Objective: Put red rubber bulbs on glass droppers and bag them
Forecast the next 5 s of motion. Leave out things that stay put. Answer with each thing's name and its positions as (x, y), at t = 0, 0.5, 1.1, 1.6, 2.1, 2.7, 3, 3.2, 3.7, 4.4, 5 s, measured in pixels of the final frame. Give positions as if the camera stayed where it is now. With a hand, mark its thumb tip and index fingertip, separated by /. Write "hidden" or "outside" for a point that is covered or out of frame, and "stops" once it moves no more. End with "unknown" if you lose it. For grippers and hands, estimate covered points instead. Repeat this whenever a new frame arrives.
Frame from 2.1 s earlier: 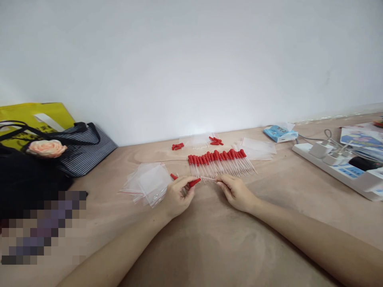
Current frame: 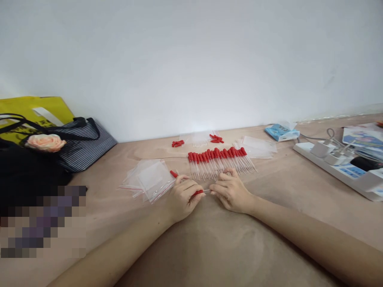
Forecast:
red rubber bulb: (198, 192) (196, 187) (195, 185) (217, 152) (203, 156) (186, 160) stops
glass dropper tube: (208, 191) (208, 186) (207, 185) hidden hidden hidden hidden (190, 171) stops
red rubber bulb: (174, 173) (174, 173) (174, 173) (174, 173) (174, 173) (171, 170) (172, 170) (174, 170) (194, 183) (196, 185) (198, 195)
glass dropper tube: hidden hidden hidden (180, 181) (180, 181) (182, 177) (182, 175) (205, 173) (207, 179) (204, 186) (207, 192)
left hand: (204, 193)/(203, 196) (202, 190)/(203, 188) (200, 187)/(202, 187) (173, 167)/(174, 164) (172, 171)/(176, 170) (175, 172)/(174, 175) (177, 174)/(174, 175) (175, 174)/(174, 168) (198, 186)/(198, 185) (198, 187)/(200, 189) (202, 196)/(202, 198)
right hand: (213, 192)/(212, 194) (213, 187)/(211, 190) (211, 187)/(207, 185) (217, 163)/(214, 157) (184, 170)/(186, 163) (180, 184)/(178, 175) (190, 184)/(184, 181) (213, 178)/(211, 183) (217, 184)/(212, 184) (213, 189)/(210, 191) (211, 193)/(213, 197)

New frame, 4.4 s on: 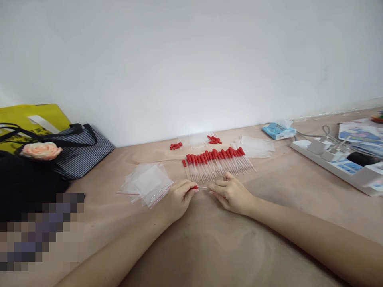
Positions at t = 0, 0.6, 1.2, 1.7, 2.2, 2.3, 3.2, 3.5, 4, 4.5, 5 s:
red rubber bulb: (195, 188) (197, 197) (196, 191) (194, 192) (182, 177) (176, 169) (184, 163) stops
glass dropper tube: (204, 188) (207, 194) (206, 189) (206, 191) (200, 181) (190, 179) (187, 175) stops
clear zip bag: (153, 184) (153, 184) (153, 184) (153, 184) (153, 184) (153, 184) (153, 184) (161, 183) (178, 200) (193, 208) (193, 209)
left hand: (197, 189)/(199, 191) (202, 198)/(202, 200) (201, 191)/(204, 190) (202, 193)/(203, 191) (185, 181)/(189, 182) (175, 173)/(182, 175) (181, 161)/(185, 161) (168, 193)/(157, 191) (184, 198)/(175, 208) (190, 237)/(201, 203) (193, 237)/(203, 206)
right hand: (213, 191)/(210, 193) (211, 195)/(213, 198) (211, 191)/(208, 192) (209, 191)/(208, 194) (211, 188)/(208, 176) (216, 179)/(212, 173) (215, 183)/(213, 186) (215, 185)/(213, 187) (214, 186)/(213, 188) (217, 201)/(211, 198) (217, 220)/(208, 208)

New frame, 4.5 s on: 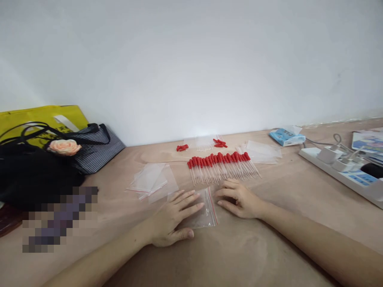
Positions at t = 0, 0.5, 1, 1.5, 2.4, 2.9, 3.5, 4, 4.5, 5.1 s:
clear zip bag: (197, 208) (197, 209) (199, 208) (201, 209) (200, 207) (209, 209) (210, 209) (207, 208) stops
glass dropper with red bulb: hidden hidden hidden hidden hidden hidden hidden (239, 181) (224, 192) (208, 208)
right hand: (220, 204)/(214, 200) (220, 222)/(211, 210) (221, 221)/(210, 207) (218, 216)/(207, 197) (223, 222)/(206, 213) (224, 172)/(224, 175) (218, 150)/(219, 152) (245, 160)/(248, 165) (234, 179)/(237, 180) (219, 211)/(219, 210)

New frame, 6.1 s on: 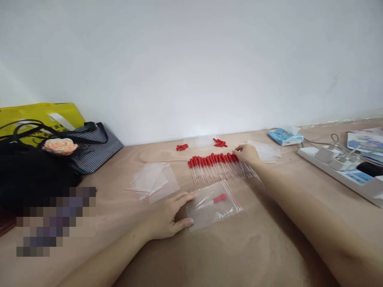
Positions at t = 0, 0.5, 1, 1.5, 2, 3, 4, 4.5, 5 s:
glass dropper with red bulb: hidden (248, 169) (223, 187) (214, 200) (211, 200) stops
glass dropper with red bulb: hidden hidden hidden hidden hidden (246, 161) (225, 192) (216, 199) (212, 201)
right hand: (234, 152)/(235, 154) (256, 150)/(257, 155) (234, 175)/(237, 178) (227, 196)/(226, 196) (231, 189)/(233, 193) (253, 142)/(252, 147) (235, 192)/(233, 187) (227, 195)/(231, 191) (234, 187)/(231, 182)

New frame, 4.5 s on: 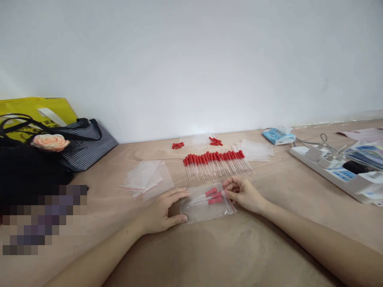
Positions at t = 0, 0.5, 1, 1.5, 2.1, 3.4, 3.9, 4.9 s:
glass dropper with red bulb: hidden hidden (233, 156) (236, 156) (236, 186) (218, 202) (205, 209) (205, 206)
right hand: (220, 192)/(224, 189) (227, 185)/(225, 180) (227, 158)/(231, 162) (233, 152)/(235, 158) (236, 178)/(241, 174) (225, 205)/(227, 201) (218, 212)/(224, 213) (224, 162)/(223, 157)

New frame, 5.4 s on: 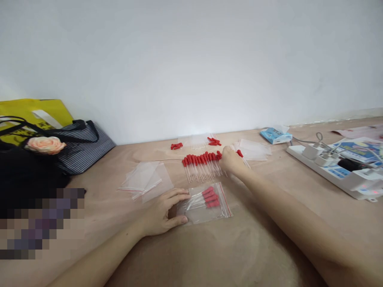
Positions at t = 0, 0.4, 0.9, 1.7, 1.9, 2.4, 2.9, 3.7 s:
glass dropper with red bulb: hidden (237, 176) (232, 190) (221, 204) (220, 207) (208, 214) (206, 214) (206, 210)
right hand: (224, 161)/(223, 154) (232, 176)/(238, 157) (236, 182)/(237, 181) (231, 199)/(238, 198) (229, 205)/(231, 202) (222, 216)/(226, 212) (222, 214)/(225, 213) (213, 182)/(220, 185)

